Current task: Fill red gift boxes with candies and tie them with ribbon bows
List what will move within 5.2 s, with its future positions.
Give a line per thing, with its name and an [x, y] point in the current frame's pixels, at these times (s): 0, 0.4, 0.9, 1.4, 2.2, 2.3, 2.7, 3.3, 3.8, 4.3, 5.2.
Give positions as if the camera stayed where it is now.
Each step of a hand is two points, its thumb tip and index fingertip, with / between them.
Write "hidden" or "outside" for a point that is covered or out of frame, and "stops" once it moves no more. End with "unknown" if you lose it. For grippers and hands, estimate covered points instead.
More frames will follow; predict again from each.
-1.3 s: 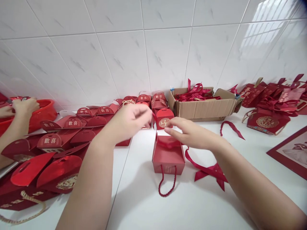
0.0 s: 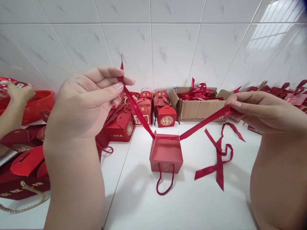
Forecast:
small red gift box with cord handle: [166, 154] [166, 154] [166, 154] [180, 155] [179, 158] stops
red satin ribbon: [167, 137] [168, 136] [175, 138] [187, 137] [190, 137] [204, 79] [203, 97] [197, 102] [186, 111] [189, 102] [177, 148]
left hand: [124, 90]/[124, 76] [139, 81]/[131, 61] [173, 69]/[163, 61] [179, 66]/[159, 45] [195, 72]/[181, 58] [203, 77]/[191, 62] [199, 91]/[193, 84] [188, 109]/[200, 87] [182, 115]/[192, 97] [171, 103]/[177, 84] [128, 148]/[127, 154]
right hand: [231, 100]/[229, 111] [227, 85]/[221, 95] [213, 90]/[216, 69] [225, 80]/[226, 81] [215, 86]/[210, 89] [209, 89]/[202, 91] [209, 81]/[195, 102] [212, 88]/[201, 95] [198, 106]/[186, 110] [213, 93]/[200, 97] [241, 156]/[246, 168]

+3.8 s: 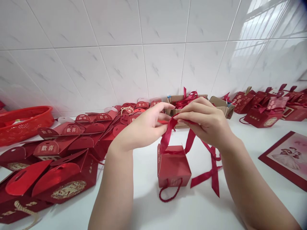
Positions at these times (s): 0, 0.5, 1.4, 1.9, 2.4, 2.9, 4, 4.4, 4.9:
small red gift box with cord handle: [173, 166] [173, 166] [173, 167] [174, 170] [174, 167] [173, 167] [173, 175] stops
red satin ribbon: [173, 123] [174, 116] [172, 156] [173, 157] [173, 157] [172, 158] [179, 155] [169, 156] [170, 156]
left hand: [170, 127]/[177, 110] [159, 117]/[162, 102] [124, 160]/[124, 165] [160, 152]/[154, 152] [164, 149]/[155, 162] [165, 155]/[152, 161] [165, 147]/[162, 144] [165, 150]/[157, 158] [166, 146]/[162, 149]
right hand: [182, 118]/[173, 122] [193, 108]/[184, 110] [233, 160]/[240, 172] [190, 152]/[188, 149] [180, 156]/[195, 165] [190, 155]/[198, 166] [176, 152]/[174, 154] [171, 156]/[169, 159] [170, 159]/[174, 169]

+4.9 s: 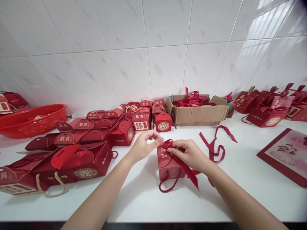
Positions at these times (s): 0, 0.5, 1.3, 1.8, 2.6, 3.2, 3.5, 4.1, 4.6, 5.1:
small red gift box with cord handle: [171, 162] [171, 163] [171, 163] [171, 162] [169, 162] [165, 165] [165, 166] [166, 164] stops
left hand: [165, 137]/[162, 141] [170, 149]/[163, 150] [167, 150]/[166, 151] [168, 148]/[168, 148] [165, 146]/[167, 146] [168, 152]/[166, 151] [165, 151]/[166, 150] [161, 150]/[166, 150] [163, 150]/[166, 149] [161, 149]/[163, 147]
right hand: [169, 149]/[173, 158] [170, 150]/[172, 152] [173, 147]/[169, 145] [174, 148]/[171, 146] [170, 148]/[169, 155] [168, 149]/[165, 154] [172, 149]/[168, 147] [177, 141]/[174, 141] [172, 149]/[166, 147] [177, 147]/[166, 152]

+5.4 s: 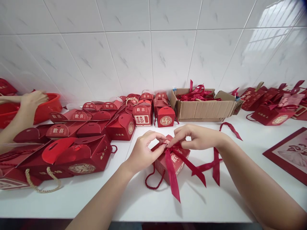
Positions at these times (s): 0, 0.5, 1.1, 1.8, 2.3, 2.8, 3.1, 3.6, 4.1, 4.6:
small red gift box with cord handle: [170, 161] [169, 161] [170, 161] [170, 162] [171, 161] [170, 161] [170, 165] [172, 167] stops
left hand: [164, 144]/[166, 143] [162, 142]/[166, 140] [167, 143]/[163, 151] [166, 141]/[164, 149] [167, 145]/[160, 150] [164, 145]/[157, 151] [170, 146]/[154, 151] [173, 151]/[157, 154] [174, 154]/[159, 154] [174, 150]/[160, 155]
right hand: [183, 145]/[167, 150] [185, 151]/[168, 156] [176, 141]/[171, 144] [179, 144]/[171, 146] [170, 147]/[169, 149] [173, 152]/[170, 151] [172, 139]/[169, 140] [163, 129]/[170, 131] [162, 124]/[177, 128] [163, 130]/[177, 134]

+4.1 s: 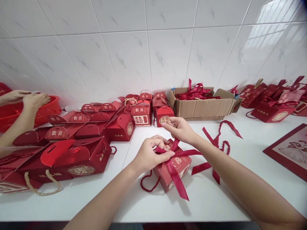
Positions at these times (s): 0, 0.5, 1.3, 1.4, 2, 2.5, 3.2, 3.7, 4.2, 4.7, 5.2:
small red gift box with cord handle: [173, 167] [173, 167] [173, 167] [171, 164] [167, 162] [168, 162] [169, 161] [173, 164] [222, 139] [255, 122] [255, 122]
red satin ribbon: [172, 153] [173, 152] [173, 150] [170, 147] [167, 148] [167, 149] [170, 149] [173, 154] [224, 128] [259, 111] [259, 111]
red satin ribbon: [207, 165] [207, 165] [207, 165] [207, 165] [207, 165] [207, 165] [207, 165] [207, 165] [207, 165] [207, 165] [214, 163]
left hand: [173, 154]/[158, 155] [173, 150]/[159, 155] [173, 152]/[156, 155] [170, 148]/[156, 153] [168, 145]/[156, 151] [169, 146]/[155, 151] [151, 135]/[157, 137] [158, 149]/[164, 140] [155, 135]/[155, 134] [156, 141]/[154, 136] [166, 121]/[158, 110]
right hand: [160, 124]/[175, 128] [161, 130]/[175, 134] [164, 125]/[180, 130] [167, 122]/[181, 129] [184, 156]/[187, 157] [186, 164]/[186, 171] [186, 167]/[172, 135] [185, 178]/[172, 134] unknown

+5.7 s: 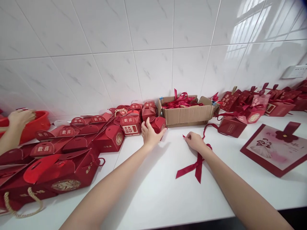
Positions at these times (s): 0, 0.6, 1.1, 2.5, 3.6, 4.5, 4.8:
small red gift box with cord handle: [158, 125] [153, 150] [153, 152] [156, 156] [151, 157] [153, 161] [153, 161]
red satin ribbon: [194, 166] [174, 160] [169, 149] [172, 164] hidden [155, 152] [156, 152]
left hand: [164, 129]/[149, 118] [157, 156]/[149, 143] [158, 161]/[154, 145] [163, 171]/[161, 160] [142, 151]/[143, 140] [143, 153]/[143, 144] [142, 153]/[143, 144]
right hand: [187, 138]/[186, 140] [168, 145]/[164, 145] [166, 146]/[162, 146] [165, 154]/[164, 151] unknown

